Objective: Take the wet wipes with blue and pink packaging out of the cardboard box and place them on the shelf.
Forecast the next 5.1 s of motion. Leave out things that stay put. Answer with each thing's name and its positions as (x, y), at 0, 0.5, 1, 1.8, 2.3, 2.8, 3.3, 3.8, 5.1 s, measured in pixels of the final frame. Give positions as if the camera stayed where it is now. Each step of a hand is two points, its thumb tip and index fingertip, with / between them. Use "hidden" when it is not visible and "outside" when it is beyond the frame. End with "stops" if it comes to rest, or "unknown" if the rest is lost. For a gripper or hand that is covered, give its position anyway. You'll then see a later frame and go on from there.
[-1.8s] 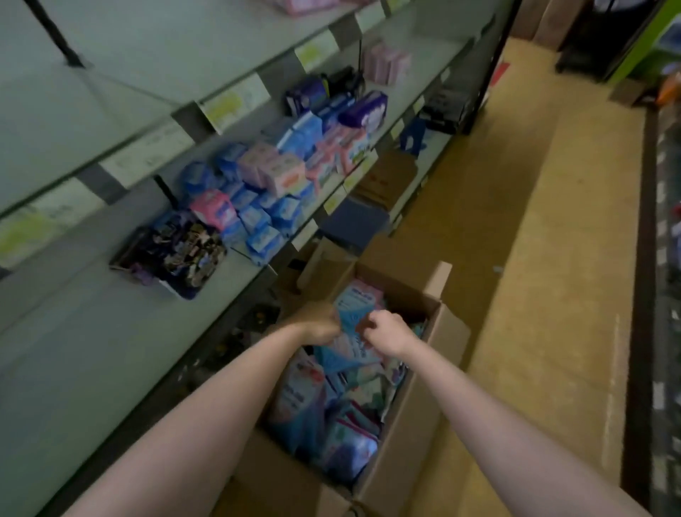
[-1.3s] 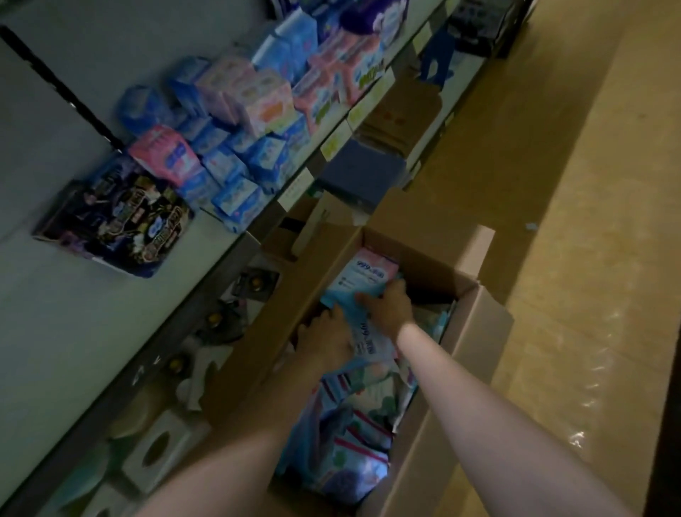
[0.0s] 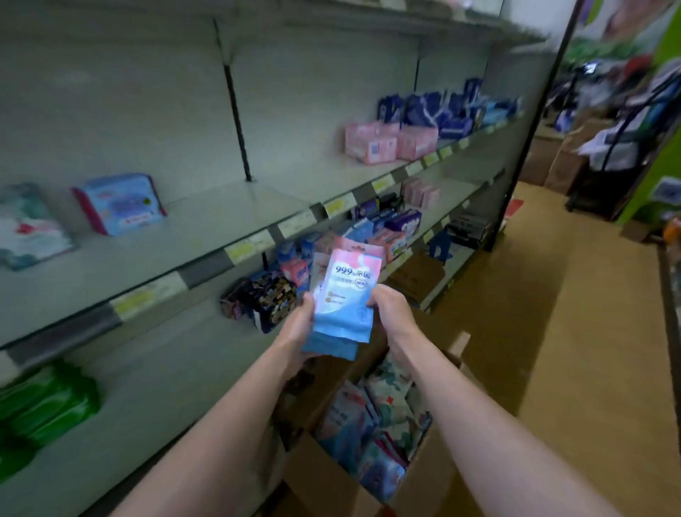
pink and blue wet wipes pack: (349, 291) (111, 39) outside outside outside outside outside outside hidden
pink and blue wet wipes pack: (326, 330) (72, 168) hidden outside outside outside hidden hidden hidden
left hand: (312, 290)/(334, 309) (78, 46)/(85, 60) unknown
right hand: (364, 302)/(375, 303) (81, 25)/(102, 32) unknown

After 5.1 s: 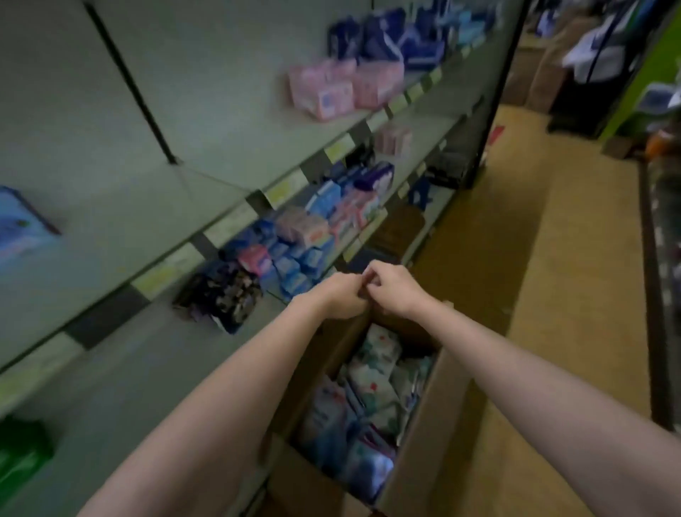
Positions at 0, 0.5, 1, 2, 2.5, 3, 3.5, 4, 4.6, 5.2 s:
pink and blue wet wipes pack with red corner: (326, 419) (326, 419) (327, 419) (15, 369) hidden hidden hidden outside outside hidden
left hand: (367, 297)/(370, 286) (339, 392)/(340, 389) (312, 418)/(310, 410) outside/(6, 377) unknown
right hand: (371, 282)/(362, 283) (345, 391)/(350, 403) (319, 400)/(326, 395) outside unknown

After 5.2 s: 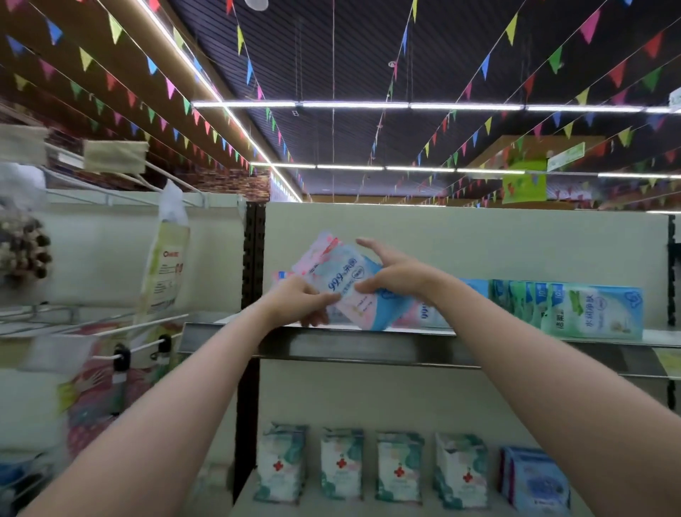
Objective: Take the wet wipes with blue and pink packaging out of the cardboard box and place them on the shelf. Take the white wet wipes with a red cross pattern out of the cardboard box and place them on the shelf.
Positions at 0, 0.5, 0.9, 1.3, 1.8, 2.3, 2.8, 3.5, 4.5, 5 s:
pink and blue wet wipes pack with red corner: (353, 284) (309, 299) stops
small blue wipes pack with red edges: hidden hidden hidden hidden outside outside outside outside (549, 308) (513, 296)
small blue wipes pack with red edges: hidden hidden hidden hidden hidden hidden hidden outside (539, 242) (484, 264)
left hand: (338, 294)/(329, 319) (287, 302)/(292, 314) (430, 290)/(439, 297) outside unknown
right hand: (356, 288)/(352, 243) (331, 280)/(311, 247) (441, 278)/(437, 283) outside unknown

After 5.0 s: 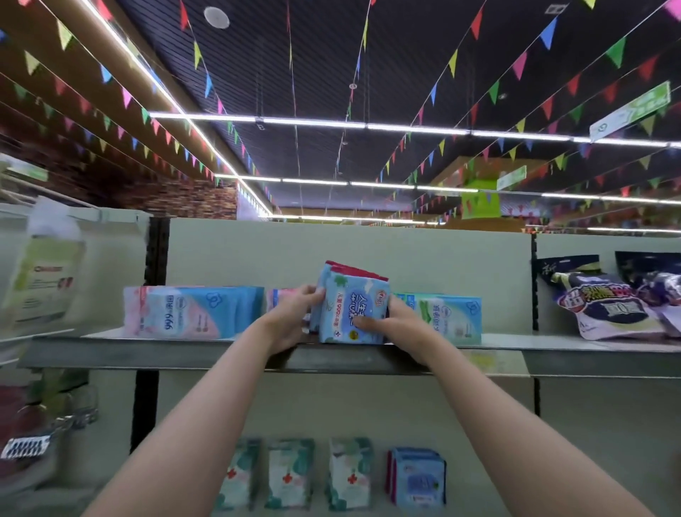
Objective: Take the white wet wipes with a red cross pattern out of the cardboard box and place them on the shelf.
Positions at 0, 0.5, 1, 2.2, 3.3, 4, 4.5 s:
small blue wipes pack with red edges: (354, 308) (374, 298) (355, 302) (356, 309) (473, 485) outside (424, 508)
small blue wipes pack with red edges: (332, 279) (319, 295) (326, 298) (310, 310) (393, 477) (409, 474) (416, 472)
left hand: (324, 290)/(332, 298) (305, 296)/(308, 294) (326, 307)/(333, 302) (316, 309)/(326, 305) (388, 454)/(401, 463) outside (424, 514)/(412, 494)
right hand: (350, 322)/(353, 306) (374, 301)/(388, 290) (357, 304)/(366, 286) (353, 325)/(367, 301) (481, 516)/(486, 464) outside (426, 512)/(429, 485)

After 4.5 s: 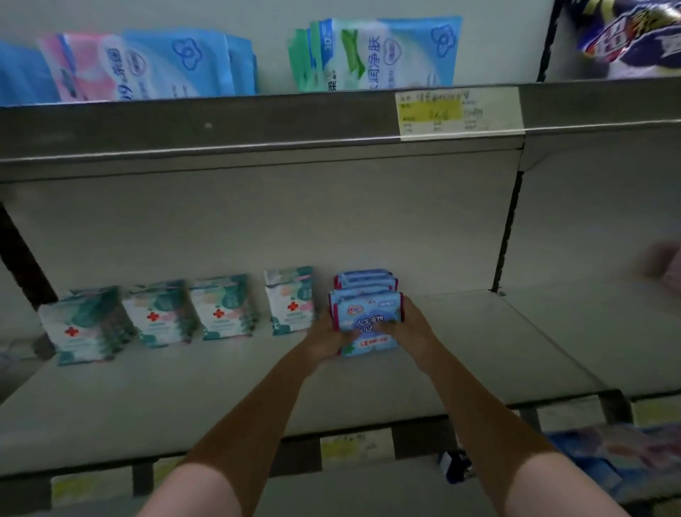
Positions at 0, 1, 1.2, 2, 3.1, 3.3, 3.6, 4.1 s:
small blue wipes pack with red edges: hidden hidden hidden outside outside (565, 452) (393, 355) (321, 358)
small blue wipes pack with red edges: hidden hidden hidden hidden outside outside (388, 410) (334, 398)
left hand: (365, 329)/(356, 312) (414, 387)/(415, 389) (511, 507)/outside outside outside (591, 487)/(550, 438) (402, 369)/(388, 339) (330, 378)/(317, 347)
right hand: (368, 326)/(375, 302) (430, 374)/(433, 361) (491, 465)/(486, 457) outside outside (546, 459)/(564, 440) (409, 374)/(424, 348) (334, 367)/(348, 348)

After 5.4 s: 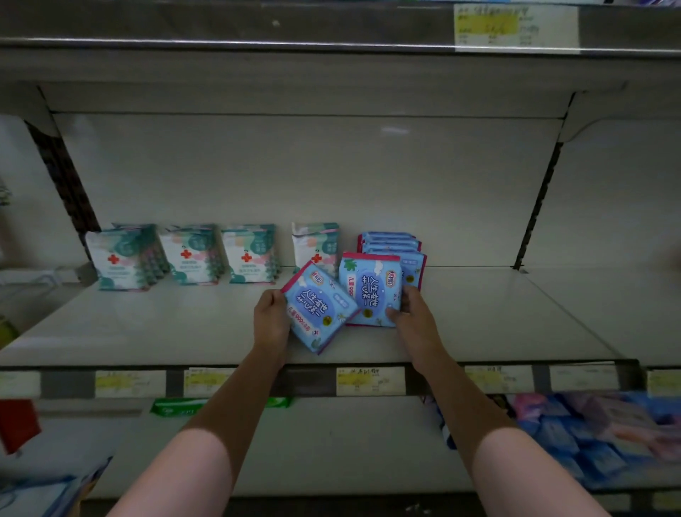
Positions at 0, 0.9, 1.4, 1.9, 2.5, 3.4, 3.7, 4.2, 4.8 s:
small blue wipes pack with red edges: (371, 290) (352, 281) (343, 276) (376, 264) (405, 258) hidden hidden hidden hidden
small blue wipes pack with red edges: (317, 307) (341, 317) (349, 312) (375, 298) (405, 287) stops
white wipes packs with red cross: outside outside outside outside outside outside outside outside (397, 489)
left hand: (280, 294)/(287, 307) (339, 320)/(328, 290) (339, 320)/(321, 296) (364, 303)/(344, 275) (404, 293)/(381, 281) outside outside outside (362, 469)/(355, 472)
right hand: (387, 310)/(392, 291) (376, 292)/(378, 287) (368, 322)/(375, 300) (375, 315)/(391, 279) (430, 315)/(446, 290) outside outside outside outside/(398, 501)

